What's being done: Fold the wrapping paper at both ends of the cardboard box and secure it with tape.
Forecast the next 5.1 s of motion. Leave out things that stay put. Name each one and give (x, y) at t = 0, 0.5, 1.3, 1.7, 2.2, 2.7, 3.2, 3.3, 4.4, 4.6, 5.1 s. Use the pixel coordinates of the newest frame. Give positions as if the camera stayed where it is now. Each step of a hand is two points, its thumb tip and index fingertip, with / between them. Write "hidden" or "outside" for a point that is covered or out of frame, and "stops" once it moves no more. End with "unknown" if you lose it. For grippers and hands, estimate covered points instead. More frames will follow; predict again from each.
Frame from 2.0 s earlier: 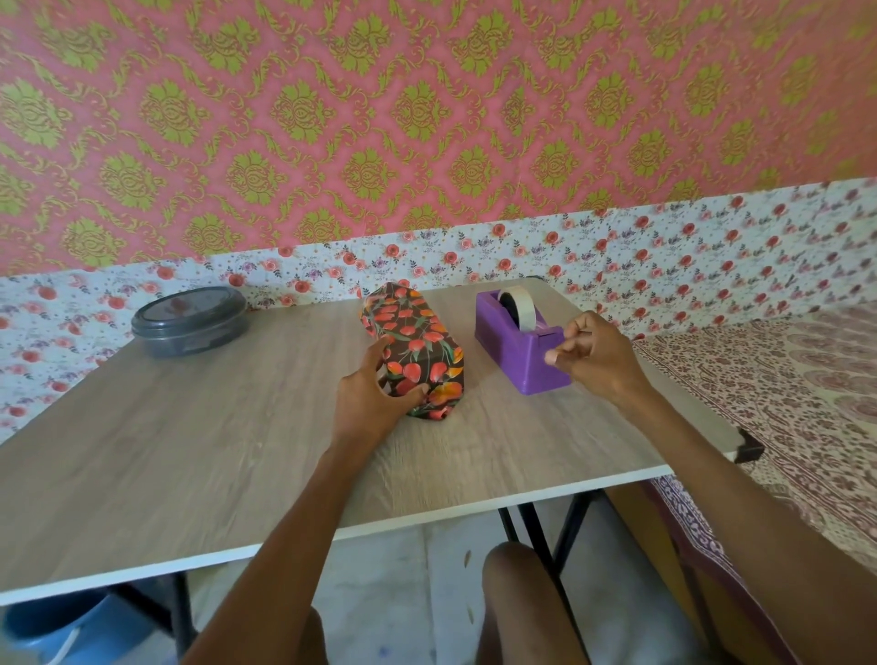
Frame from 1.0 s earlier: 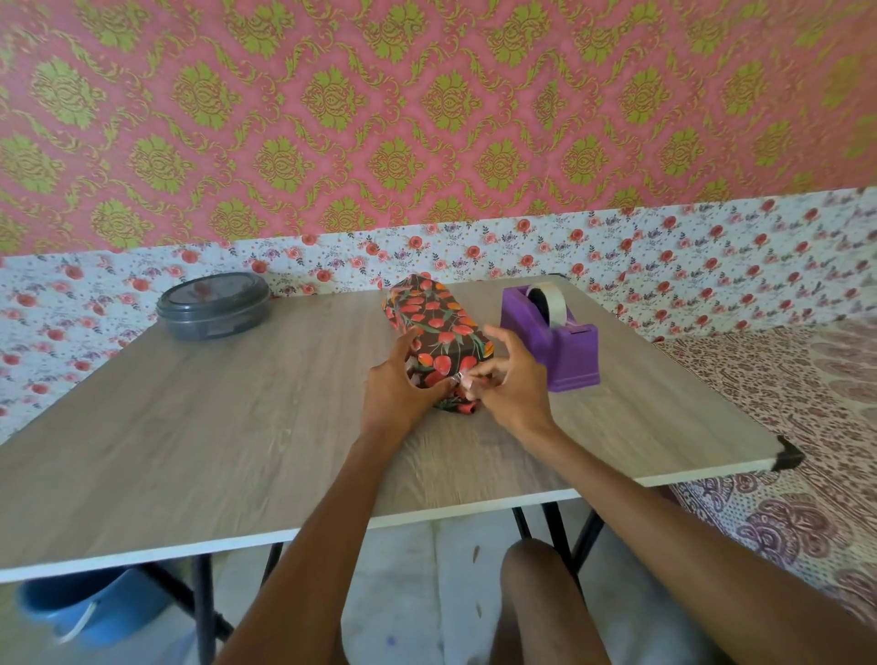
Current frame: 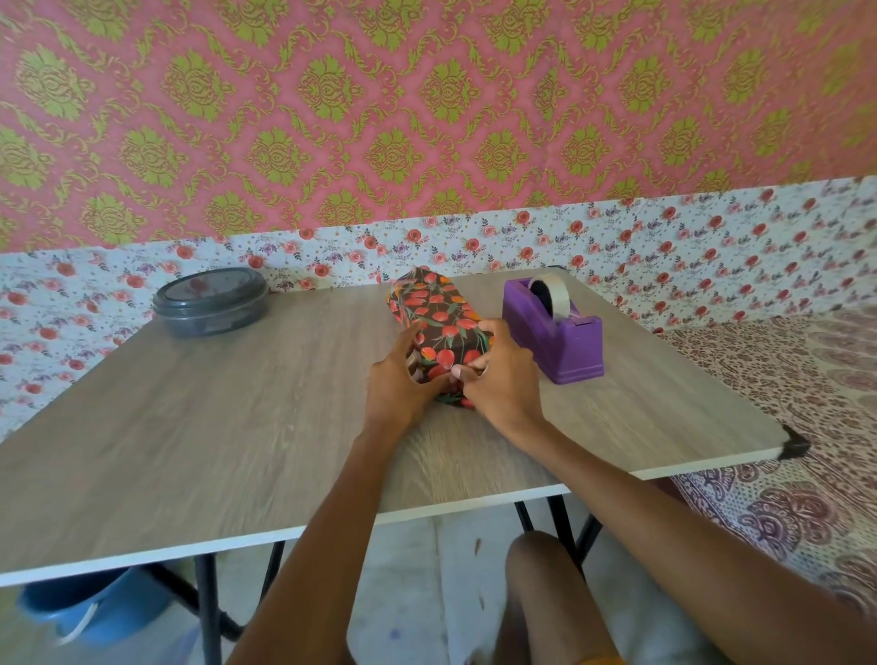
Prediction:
box wrapped in tulip-print paper: (440, 332) (445, 334) (443, 333) (447, 334) (446, 334) (444, 324) (454, 301) (456, 291) stops
left hand: (459, 370)/(423, 323) (455, 378)/(420, 325) (469, 374)/(419, 323) (465, 382)/(421, 325) (439, 393)/(415, 319) (471, 413)/(476, 391) (441, 306)/(445, 311) (430, 272)/(439, 276) (441, 228)/(449, 228) (437, 227)/(441, 242) (460, 237)/(444, 205)
right hand: (453, 368)/(480, 327) (455, 363)/(494, 329) (470, 379)/(484, 326) (478, 380)/(482, 329) (497, 385)/(482, 320) (475, 369)/(467, 330) (505, 302)/(463, 264) (498, 282)/(460, 246) (463, 214)/(473, 235) (464, 209)/(475, 236) (463, 227)/(463, 238)

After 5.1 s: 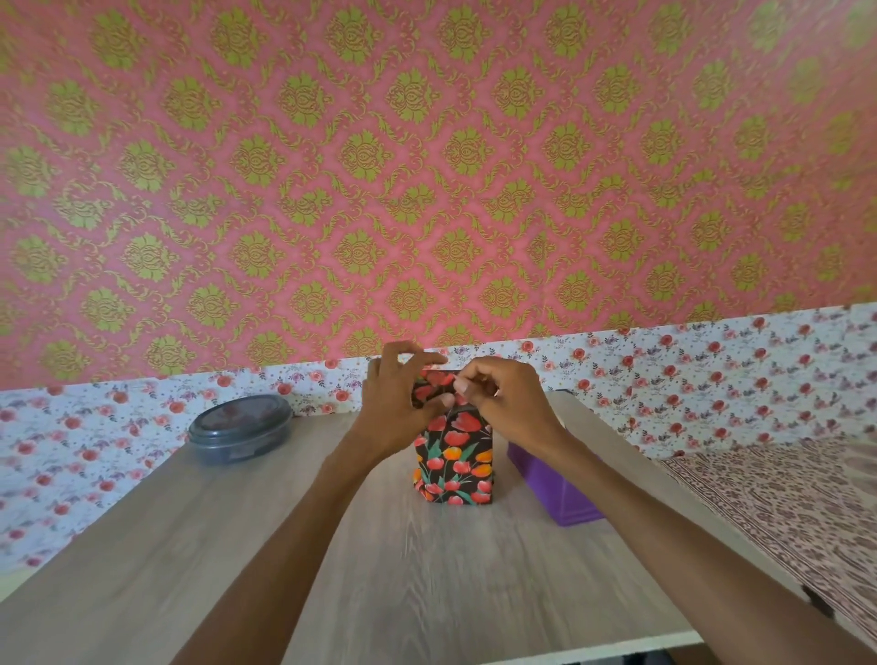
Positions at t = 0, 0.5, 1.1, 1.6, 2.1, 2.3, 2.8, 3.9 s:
box wrapped in tulip-print paper: (455, 441) (456, 443) (454, 448) (455, 451) (432, 462) (428, 468) (459, 467) (470, 464)
left hand: (456, 392)/(443, 361) (463, 415)/(444, 382) (464, 454)/(448, 421) (461, 455)/(441, 426) (447, 493)/(417, 426) (440, 512)/(422, 451) (473, 502)/(457, 446) (487, 500)/(466, 443)
right hand: (458, 382)/(459, 391) (462, 394)/(460, 397) (467, 442)/(467, 440) (474, 446)/(488, 406) (451, 474)/(439, 440) (444, 495)/(437, 462) (565, 451)/(552, 450) (589, 451)/(588, 454)

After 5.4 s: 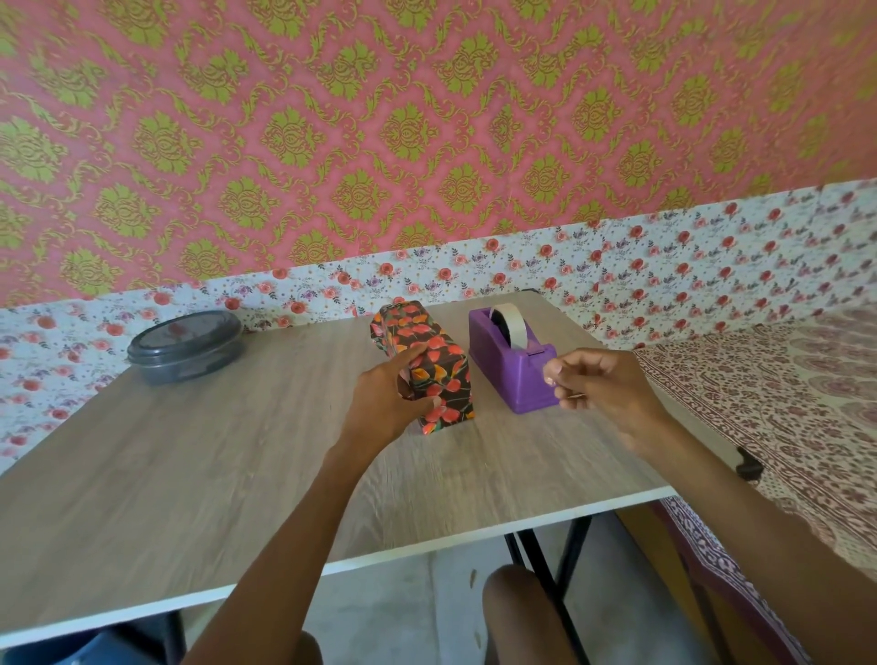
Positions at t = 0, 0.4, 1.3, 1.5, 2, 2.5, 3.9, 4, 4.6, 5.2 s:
box wrapped in tulip-print paper: (425, 362) (423, 362) (418, 361) (419, 359) (421, 357) (419, 357) (417, 359) (415, 359) (381, 354) (372, 375)
piece of clear tape: (550, 373) (489, 404) (443, 400) (443, 400) hidden hidden hidden hidden hidden hidden
left hand: (441, 396)/(419, 341) (441, 398)/(420, 341) (439, 396)/(418, 340) (439, 396)/(417, 342) (433, 406)/(421, 340) (452, 396)/(421, 343) (424, 377)/(412, 337) (414, 376)/(406, 338) (346, 356)/(310, 342) (282, 365)/(263, 390)
right hand: (549, 372)/(548, 372) (480, 395)/(492, 347) (437, 391)/(491, 366) (438, 393)/(491, 366) (442, 390)/(484, 369) (438, 389)/(449, 404) (427, 410)/(447, 403) (426, 410)/(446, 393) (424, 350)/(466, 321) (460, 349)/(448, 349)

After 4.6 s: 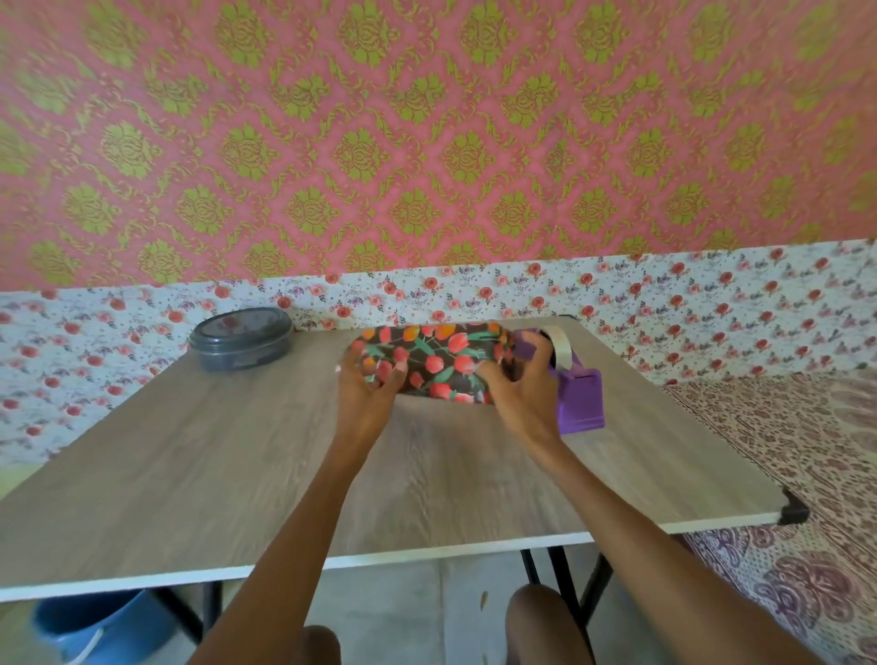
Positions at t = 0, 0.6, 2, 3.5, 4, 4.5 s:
box wrapped in tulip-print paper: (436, 362) (424, 381) (430, 368) (422, 370) (438, 390) (440, 392)
left hand: (403, 361)/(368, 345) (343, 364)/(319, 386) (357, 392)/(349, 401) (422, 381)/(398, 327) (453, 401)/(412, 356) (443, 429)/(422, 386)
right hand: (479, 363)/(519, 339) (512, 365)/(498, 364) (422, 402)/(416, 316) (415, 404)/(438, 327) (432, 431)/(451, 342) (482, 387)/(440, 365)

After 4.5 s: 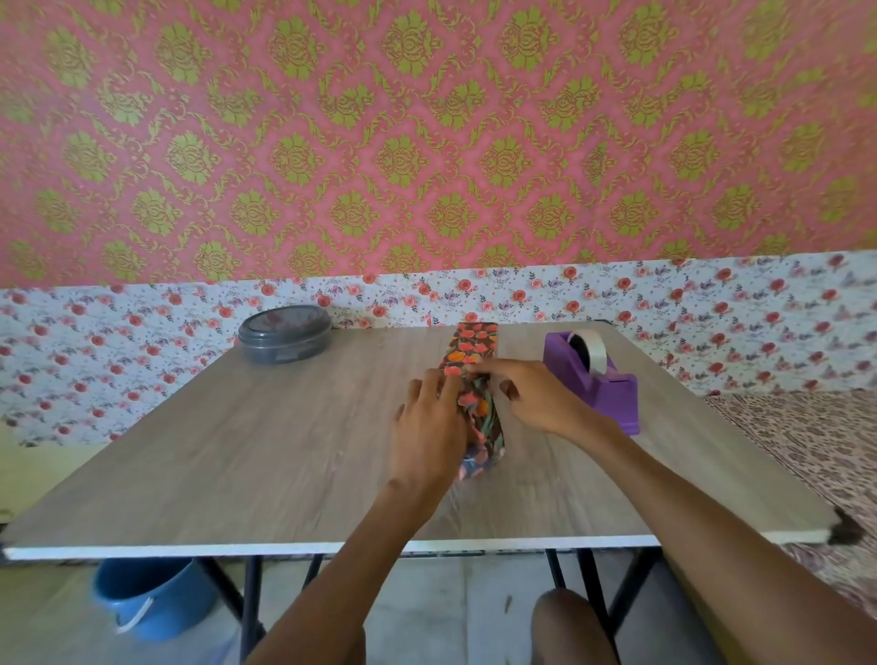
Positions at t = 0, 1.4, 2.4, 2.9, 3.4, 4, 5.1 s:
left hand: (475, 426)/(455, 383) (461, 408)/(455, 396) (439, 409)/(436, 371) (435, 412)/(444, 400) (430, 404)/(425, 366) (417, 397)/(425, 391) (420, 392)/(424, 394)
right hand: (514, 388)/(473, 364) (503, 393)/(475, 376) (505, 396)/(470, 361) (464, 442)/(466, 382) (486, 427)/(469, 390) (477, 372)/(460, 359) (477, 403)/(477, 352)

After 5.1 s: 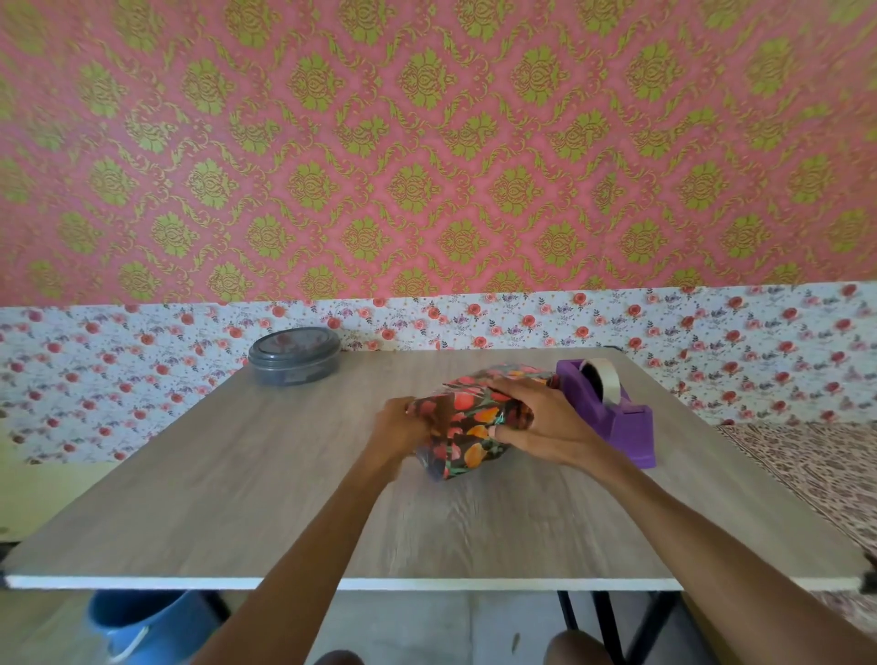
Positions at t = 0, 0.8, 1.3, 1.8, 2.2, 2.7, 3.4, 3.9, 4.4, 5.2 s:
box wrapped in tulip-print paper: (480, 418) (524, 347) (523, 369) (519, 374) (532, 388) (529, 383) (531, 376) (530, 378) (527, 377) (528, 369)
piece of clear tape: hidden hidden hidden hidden hidden hidden hidden (631, 397) (633, 410) (572, 414)
left hand: (431, 420)/(435, 421) (521, 364)/(488, 327) (511, 358)/(507, 348) (509, 359)/(497, 348) (517, 373)/(500, 357) (518, 371)/(499, 355) (517, 364)/(501, 351) (516, 365)/(501, 352) (518, 367)/(501, 351) (517, 351)/(503, 341)
right hand: (490, 433)/(489, 380) (528, 367)/(536, 353) (535, 359)/(543, 371) (526, 370)/(532, 371) (551, 369)/(548, 389) (660, 396)/(659, 417) (616, 394)/(613, 393) (635, 404)/(636, 403) (631, 423)/(638, 422) (566, 408)/(578, 360)

